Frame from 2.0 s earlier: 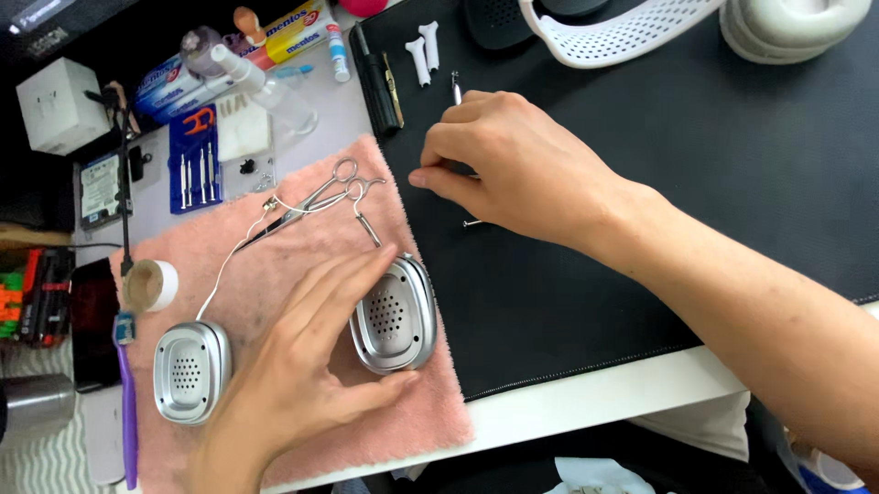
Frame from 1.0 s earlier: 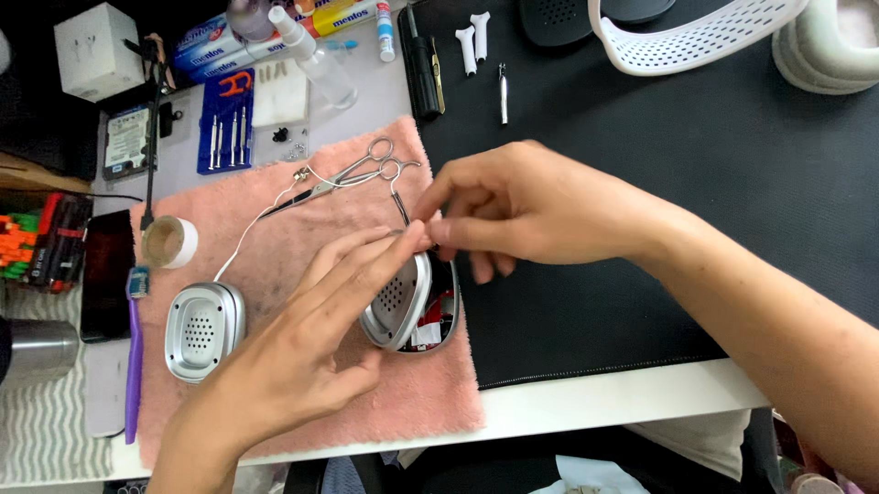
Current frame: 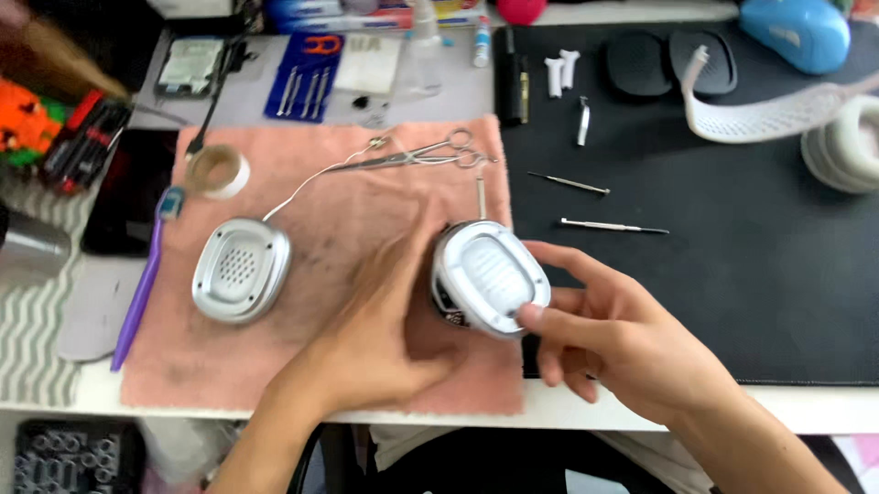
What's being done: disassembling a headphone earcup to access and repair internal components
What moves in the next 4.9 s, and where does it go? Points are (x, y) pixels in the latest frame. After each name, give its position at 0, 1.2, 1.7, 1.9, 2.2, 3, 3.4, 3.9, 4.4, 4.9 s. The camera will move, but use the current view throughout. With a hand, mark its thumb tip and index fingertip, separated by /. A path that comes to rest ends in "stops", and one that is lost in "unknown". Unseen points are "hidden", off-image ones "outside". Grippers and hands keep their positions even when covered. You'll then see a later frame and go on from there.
silver perforated earcup cover: (493, 279) (468, 297) (464, 291) (464, 286) (466, 280) (474, 273) (471, 266) (487, 297) (473, 285) (473, 285)
earcup housing with circuit board: (453, 285) (464, 313) (446, 300) (447, 292) (459, 276) (467, 250) (461, 237) (474, 271) (453, 248) (453, 248)
thin white headphone wire: (402, 150) (402, 150) (402, 150) (402, 150) (402, 150) (402, 150) (402, 150) (402, 150) (402, 150) (389, 164)
left hand: (452, 363)/(431, 206) (497, 352)/(418, 249) (488, 370)/(419, 241) (482, 353)/(421, 235) (478, 346)/(425, 228) (469, 294)/(446, 237) (435, 272)/(448, 243) (439, 284)/(461, 262) (401, 243)/(398, 216) (369, 142)/(360, 139)
right hand: (526, 314)/(505, 256) (532, 320)/(515, 270) (502, 340)/(511, 276) (500, 346)/(509, 272) (506, 346)/(512, 269) (506, 335)/(507, 268) (546, 279)/(508, 263) (569, 319)/(534, 293) (552, 287)/(535, 269) (533, 318)/(526, 292)

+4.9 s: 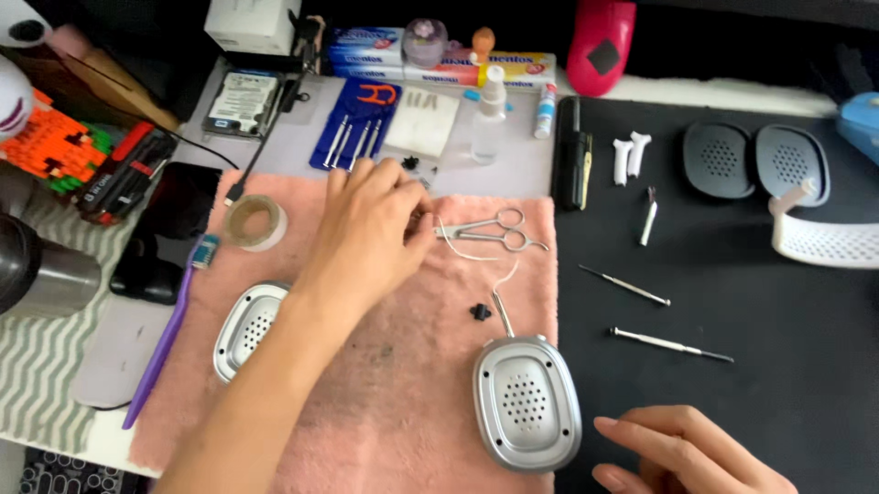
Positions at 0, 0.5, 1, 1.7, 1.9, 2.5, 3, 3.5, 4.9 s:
silver perforated earcup cover: (526, 403) (526, 403) (528, 412) (493, 434) (476, 440) (494, 423) stops
thin white headphone wire: (445, 236) (425, 231) (420, 252) (421, 259) (421, 261) (406, 255) (420, 270) (404, 238) (363, 209)
small metal ring: hidden hidden hidden hidden hidden (411, 262) (430, 274) hidden (495, 283)
left hand: (428, 216)/(419, 210) (412, 219)/(410, 212) (409, 249)/(409, 225) (409, 257)/(413, 236) (398, 250)/(412, 235) (390, 259)/(401, 241) (406, 275)/(409, 262) (374, 233)/(374, 231) (453, 293)/(488, 260)
right hand: (594, 459)/(589, 428) outside/(540, 390) (533, 487)/(489, 384) outside/(430, 459) outside/(385, 457) (432, 310)/(432, 274) (423, 298)/(421, 269) (449, 276)/(435, 267) (515, 312)/(505, 275)

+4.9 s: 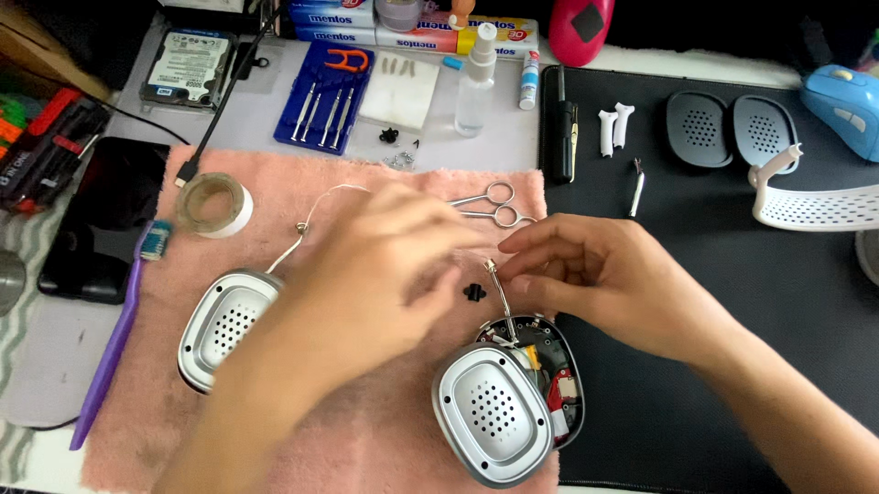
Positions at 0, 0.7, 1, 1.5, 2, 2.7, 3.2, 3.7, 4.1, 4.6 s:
metal headband stem: (501, 295) (511, 292) (510, 291) (514, 277) (516, 281) (519, 280) (521, 273) (522, 275) (535, 274) (541, 279)
thin white headphone wire: (343, 188) (487, 257) (342, 229) (471, 271) (473, 274) (471, 287) (475, 282) (344, 255) (447, 317) (475, 285)
small metal ring: (490, 265) (495, 264) (501, 269) (504, 275) (506, 280) (510, 286) (513, 281) (512, 314) (516, 308) (521, 302)
left hand: (450, 277)/(486, 240) (489, 273)/(515, 252) (497, 273)/(510, 263) (505, 302)/(503, 288) (509, 305)/(503, 277) (510, 321)/(503, 287) (520, 295)/(512, 286) (505, 317)/(515, 317) (513, 346)/(517, 346) (515, 324)/(510, 297)
right hand: (514, 294)/(500, 256) (508, 288)/(523, 281) (507, 289)/(517, 279) (514, 281)/(486, 261) (515, 280)/(491, 272) (515, 277)/(498, 278) (519, 273)/(503, 271) (523, 274)/(508, 270) (528, 273)/(512, 270) (523, 281)/(509, 278)

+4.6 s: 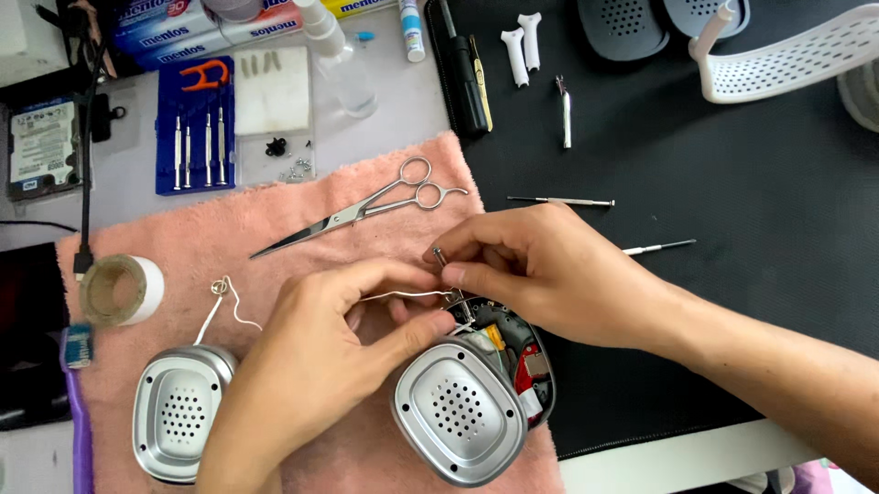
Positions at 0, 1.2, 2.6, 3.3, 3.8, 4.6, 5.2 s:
metal headband stem: (449, 277) (428, 274) (441, 274) (446, 250) (438, 269) (456, 259) (477, 217)
thin white headphone wire: (398, 294) (382, 297) (395, 291) (401, 285) (407, 297) (420, 307) (415, 301)
small metal ring: (455, 295) (433, 300) (446, 303) (444, 278) (455, 284) (441, 290) (435, 290)
left hand: (451, 324)/(444, 291) (427, 324)/(430, 250) (423, 325)/(446, 311) (433, 322)/(454, 303) (462, 306)/(456, 287) (451, 307)/(446, 305) (440, 305)/(439, 307)
right hand: (444, 275)/(433, 274) (453, 323)/(473, 341) (449, 279)/(443, 281) (451, 253)/(450, 251) (451, 270)/(445, 263) (463, 262)/(463, 247) (485, 232)/(480, 216)

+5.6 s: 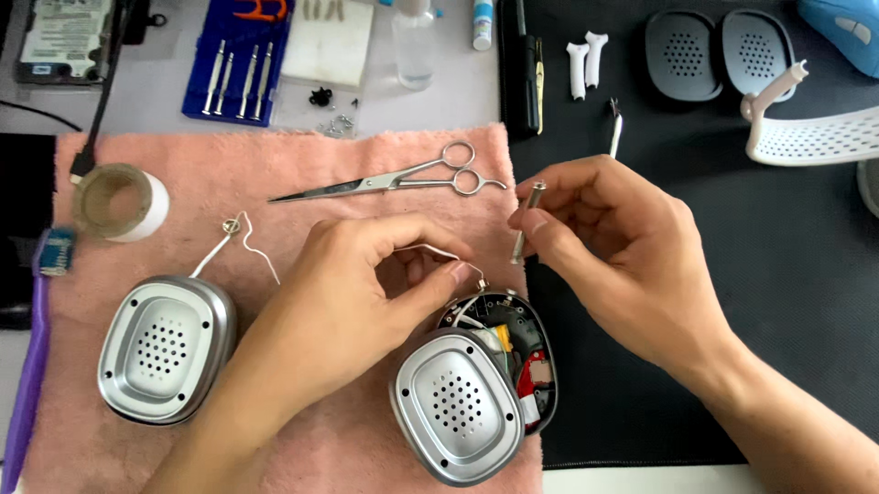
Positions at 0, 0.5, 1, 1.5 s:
metal headband stem: (527, 222) (501, 227) (493, 237) (493, 240)
thin white headphone wire: (423, 247) (441, 242) (439, 263) (447, 253)
left hand: (467, 275)/(477, 270) (467, 260)/(471, 262) (475, 289)/(487, 239) (478, 300)/(492, 221)
right hand: (523, 221)/(523, 202) (506, 232)/(501, 212) (501, 240)/(491, 219) (499, 246)/(490, 222)

